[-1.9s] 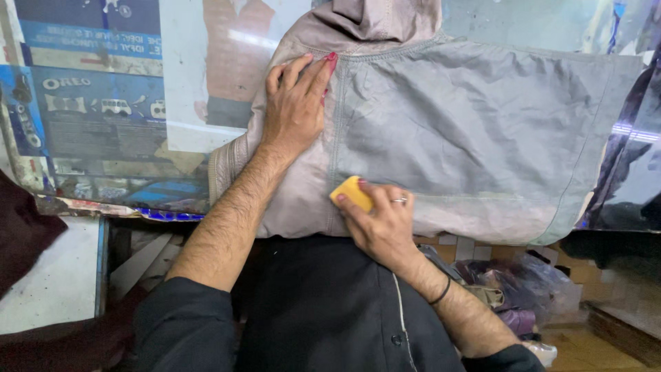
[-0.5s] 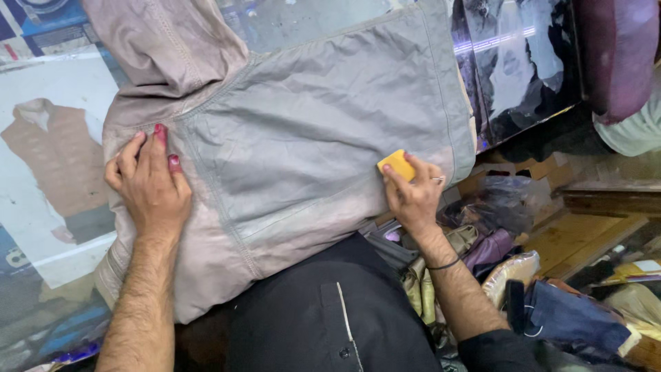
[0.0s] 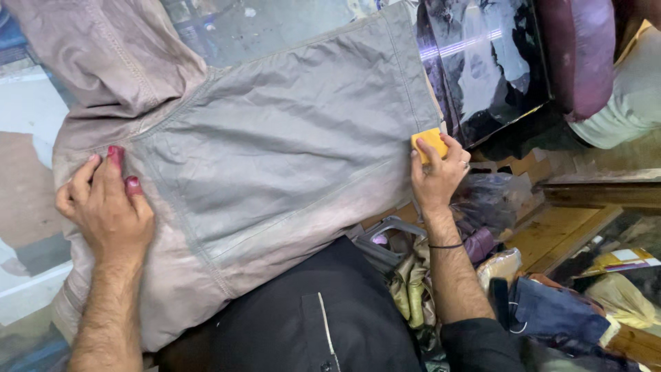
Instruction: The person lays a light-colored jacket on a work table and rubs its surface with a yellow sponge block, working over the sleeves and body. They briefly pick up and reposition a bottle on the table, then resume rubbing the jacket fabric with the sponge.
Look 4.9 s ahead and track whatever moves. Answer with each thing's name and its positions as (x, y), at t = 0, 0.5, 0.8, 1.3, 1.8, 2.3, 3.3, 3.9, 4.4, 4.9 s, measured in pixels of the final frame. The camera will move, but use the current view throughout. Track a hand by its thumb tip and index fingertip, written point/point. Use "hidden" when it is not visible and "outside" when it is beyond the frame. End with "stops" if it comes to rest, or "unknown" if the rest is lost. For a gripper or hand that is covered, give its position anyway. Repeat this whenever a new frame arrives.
beige and grey leather jacket: (248, 165) (248, 165) (248, 165) (248, 172) (251, 176) (257, 178) stops
yellow sponge block: (430, 146) (483, 119) (468, 95) (466, 97) (466, 97) (467, 92) (386, 30) (381, 30) (387, 54) (462, 73)
left hand: (130, 185)/(119, 165) (113, 193)/(102, 175) (95, 196)/(71, 173) (94, 158)/(35, 143) (114, 113)/(69, 113) (114, 116)/(30, 95) (356, 72)/(353, 56) (353, 72)/(352, 53) (342, 71)/(351, 50) (228, 106)/(217, 66)
right hand: (415, 151)/(419, 141) (468, 123)/(481, 112) (451, 105)/(471, 89) (426, 180)/(437, 165) (426, 172)/(432, 162) (451, 100)/(474, 88) (382, 45)/(380, 37) (383, 47)/(380, 37) (382, 77)/(378, 71) (443, 91)/(456, 81)

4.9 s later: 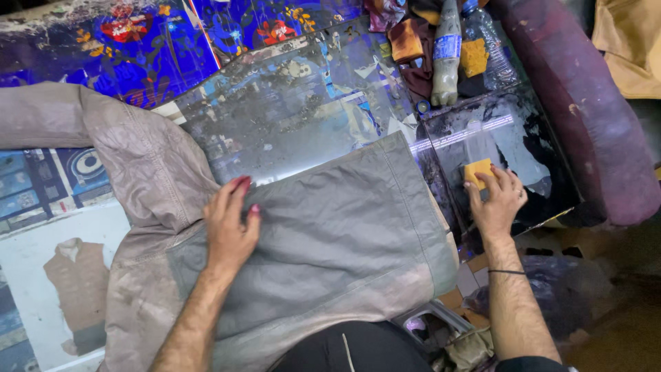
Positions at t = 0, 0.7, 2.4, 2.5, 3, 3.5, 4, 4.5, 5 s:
beige and grey leather jacket: (271, 274) (280, 261) (248, 180) (247, 178) (241, 179) (244, 172) (245, 179) (249, 187) (260, 201)
left hand: (255, 209)/(248, 180) (180, 207)/(147, 199) (90, 335)/(99, 321) (108, 348)/(105, 336) (134, 338)/(128, 329) (144, 324)/(144, 309) (147, 299)/(156, 287) (130, 282)/(120, 274) (115, 322)/(79, 334)
right hand: (467, 184)/(479, 175) (453, 248)/(464, 244) (439, 170)/(440, 167) (439, 169)/(442, 168) (440, 166)/(436, 170) (435, 158)/(436, 162) (407, 115)/(411, 113) (392, 100)/(402, 113) (417, 123)/(425, 130)

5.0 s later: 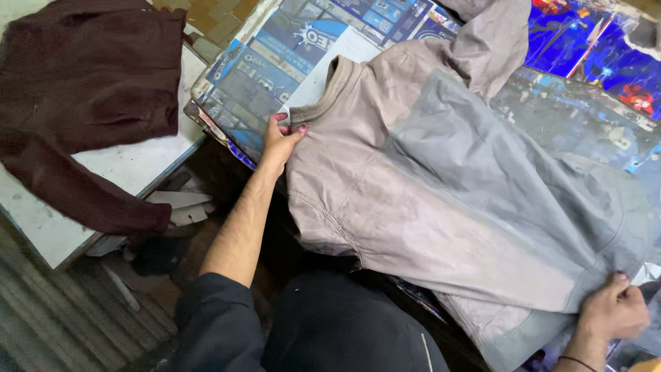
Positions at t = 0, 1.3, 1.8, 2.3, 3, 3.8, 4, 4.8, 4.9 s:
left hand: (306, 124)/(288, 108) (360, 111)/(353, 104) (396, 74)/(382, 69) (401, 71)/(386, 53) (402, 131)/(397, 90) (395, 123)/(393, 94) (399, 115)/(399, 79) (382, 134)/(386, 98) (374, 145)/(377, 108)

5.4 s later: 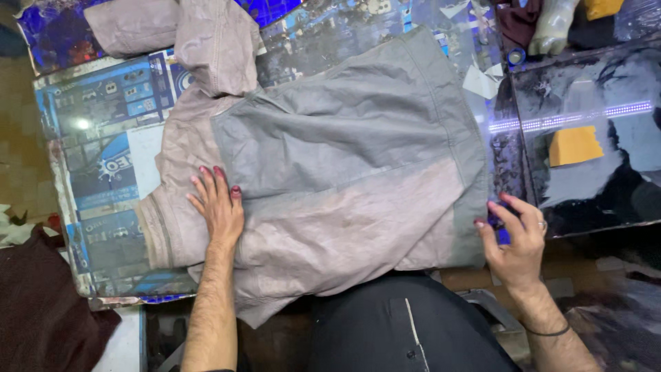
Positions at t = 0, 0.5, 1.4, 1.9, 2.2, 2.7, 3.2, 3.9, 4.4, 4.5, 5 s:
grey plastic bottle with blue label: (555, 21) (555, 21) outside (650, 11) (602, 95) (529, 136) (522, 152) (521, 163) (524, 167) (526, 170) (520, 179)
left hand: (239, 189)/(216, 168) (248, 207)/(221, 193) (246, 219)/(220, 208) (249, 213)/(224, 202) (249, 209)/(224, 198) (246, 207)/(220, 196) (229, 190)/(201, 180) (240, 184)/(210, 163) (360, 203)/(341, 171) (414, 207)/(402, 167) (490, 202)/(488, 149)
right hand: (479, 223)/(490, 206) (541, 175)/(557, 162) (522, 31)/outside (587, 49)/(631, 18) (555, 121)/(577, 100) (496, 162)/(515, 139) (494, 176)/(516, 147) (491, 189)/(510, 162) (495, 193)/(517, 167) (494, 197)/(513, 170) (493, 206)/(511, 180)

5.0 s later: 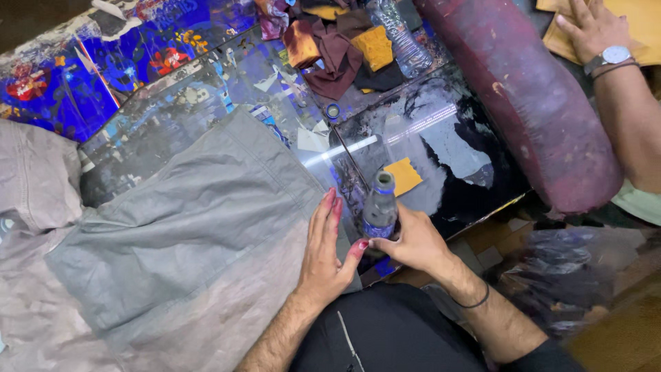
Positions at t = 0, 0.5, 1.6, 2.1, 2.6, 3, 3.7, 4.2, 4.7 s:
yellow sponge block: (403, 176) (403, 176) (403, 176) (401, 176) (431, 180) (429, 186) stops
grey plastic bottle with blue label: (379, 214) (381, 208) (366, 228) (361, 208) (359, 124) (341, 124) (337, 131) (339, 131) (345, 137)
left hand: (361, 244)/(339, 200) (358, 236)/(331, 193) (386, 251)/(347, 201) (381, 223)/(343, 180) (366, 151)/(356, 98) (344, 147)/(346, 104) (343, 152)/(343, 115) (345, 149)/(342, 116) (351, 155)/(351, 119)
right hand: (373, 240)/(381, 210) (372, 238)/(383, 210) (363, 255)/(369, 216) (391, 195)/(408, 162) (416, 195)/(428, 174) (410, 204)/(422, 182) stops

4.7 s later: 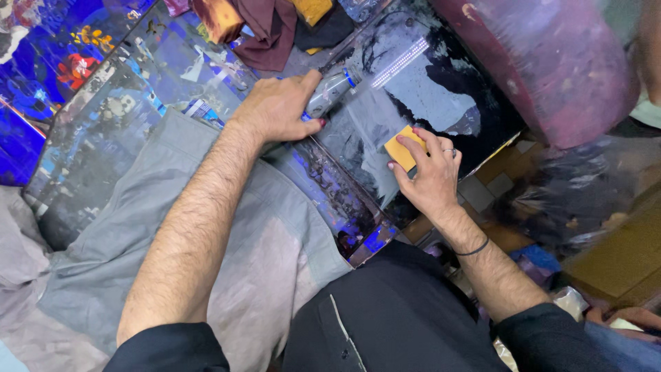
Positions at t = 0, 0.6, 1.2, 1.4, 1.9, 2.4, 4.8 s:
yellow sponge block: (406, 148) (405, 148) (404, 148) (404, 148) (404, 148) (405, 149) (397, 94)
grey plastic bottle with blue label: (308, 107) (301, 99) (295, 94) (295, 94) (292, 91) (291, 91) hidden
left hand: (319, 126)/(310, 83) (312, 124)/(304, 80) (308, 120)/(301, 77) (308, 118)/(300, 76) (310, 115)/(303, 71) (311, 113)/(304, 68) unknown
right hand: (392, 167)/(401, 140) (392, 168)/(400, 141) (391, 170)/(398, 142) (391, 169)/(398, 141) (392, 169)/(398, 142) (393, 169)/(400, 142) (392, 109)/(394, 89)

